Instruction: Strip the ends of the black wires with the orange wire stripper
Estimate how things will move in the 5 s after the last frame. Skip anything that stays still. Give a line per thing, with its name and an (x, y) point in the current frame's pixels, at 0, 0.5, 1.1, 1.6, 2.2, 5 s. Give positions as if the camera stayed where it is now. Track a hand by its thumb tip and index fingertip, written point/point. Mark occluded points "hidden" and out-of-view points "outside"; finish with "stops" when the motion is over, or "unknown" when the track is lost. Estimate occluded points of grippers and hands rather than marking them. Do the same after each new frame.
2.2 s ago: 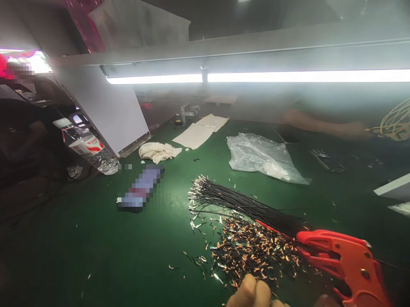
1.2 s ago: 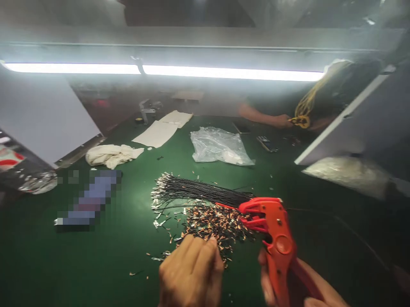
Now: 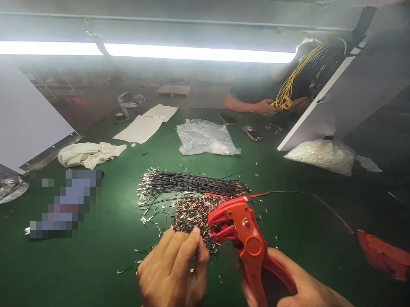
orange wire stripper: (251, 242) (254, 245) (255, 247) (251, 241) (257, 220) (253, 222)
left hand: (196, 234)/(201, 236) (199, 240)/(205, 240) (200, 241)/(204, 242) (198, 235)/(204, 237) (213, 248)/(219, 249) unknown
right hand: outside/(254, 294) outside/(254, 289) outside/(262, 302) outside/(240, 276) (272, 252)/(259, 211) (256, 245)/(246, 213)

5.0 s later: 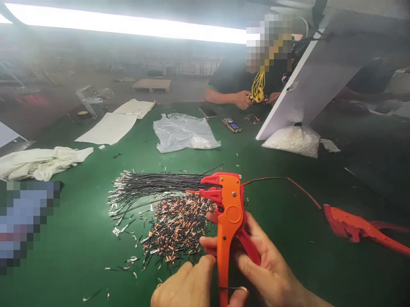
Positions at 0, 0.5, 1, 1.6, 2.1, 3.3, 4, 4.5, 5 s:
orange wire stripper: (231, 217) (228, 223) (236, 210) (227, 231) (218, 242) (225, 245) (223, 242) stops
short black wire piece: hidden hidden hidden (194, 229) (201, 238) (208, 249) (203, 243) stops
right hand: (233, 243)/(224, 209) (225, 270)/(215, 221) (236, 249)/(226, 215) (254, 297)/(210, 239) outside/(206, 283) outside/(228, 305) (251, 294)/(229, 288) (258, 283)/(224, 298) (240, 276)/(228, 296)

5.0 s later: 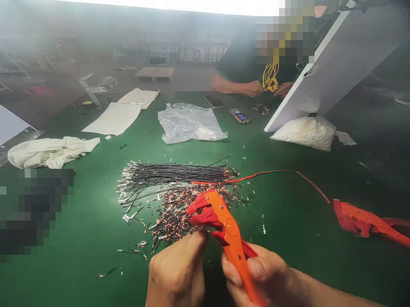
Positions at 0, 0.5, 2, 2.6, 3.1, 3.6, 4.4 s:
orange wire stripper: (229, 232) (230, 233) (233, 217) (237, 232) (237, 238) stops
short black wire piece: (209, 231) hidden (201, 223) hidden hidden hidden hidden
left hand: (195, 247)/(210, 233) (192, 249)/(209, 239) (189, 234)/(198, 233) (176, 225)/(183, 210) (177, 228)/(181, 222) (175, 229)/(182, 223) (176, 232)/(185, 225)
right hand: (247, 264)/(234, 281) (246, 277)/(238, 293) (249, 253)/(217, 248) (259, 295)/(222, 271) (250, 297)/(225, 276) (245, 305)/(230, 285) (242, 306)/(234, 283)

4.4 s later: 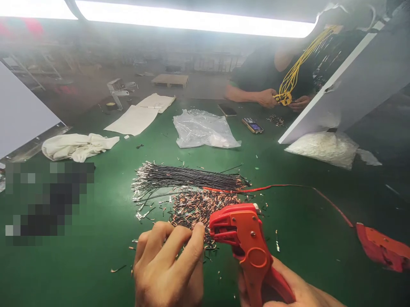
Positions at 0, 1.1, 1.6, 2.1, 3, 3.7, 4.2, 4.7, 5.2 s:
right hand: outside/(249, 298) outside/(253, 296) outside/(252, 300) outside/(254, 299) outside/(256, 290) outside/(232, 284) unknown

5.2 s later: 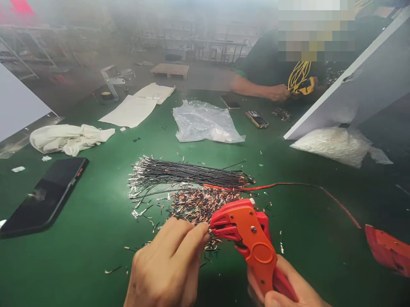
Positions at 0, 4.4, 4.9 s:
orange wire stripper: (259, 250) (281, 237) (287, 209)
left hand: (194, 237)/(207, 228) (191, 248)/(194, 263) (190, 237)/(202, 238)
right hand: outside/(250, 289) (317, 272)/(280, 275) (275, 223)/(273, 212)

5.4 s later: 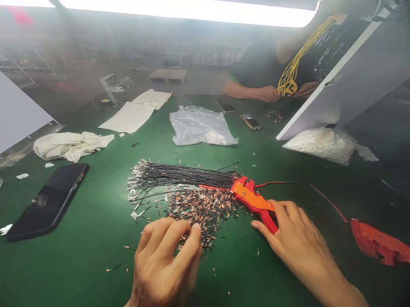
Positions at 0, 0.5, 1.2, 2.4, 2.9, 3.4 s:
orange wire stripper: (258, 205) (259, 208) (259, 204) (259, 252) stops
left hand: (189, 232)/(199, 232) (202, 246)/(212, 243) (199, 240)/(206, 236) (185, 235)/(195, 233) (190, 243)/(202, 247) (189, 245)/(202, 250)
right hand: (256, 220)/(268, 206) (257, 228)/(254, 209) (250, 225)/(268, 197) outside/(251, 293) outside/(255, 294) outside/(264, 291)

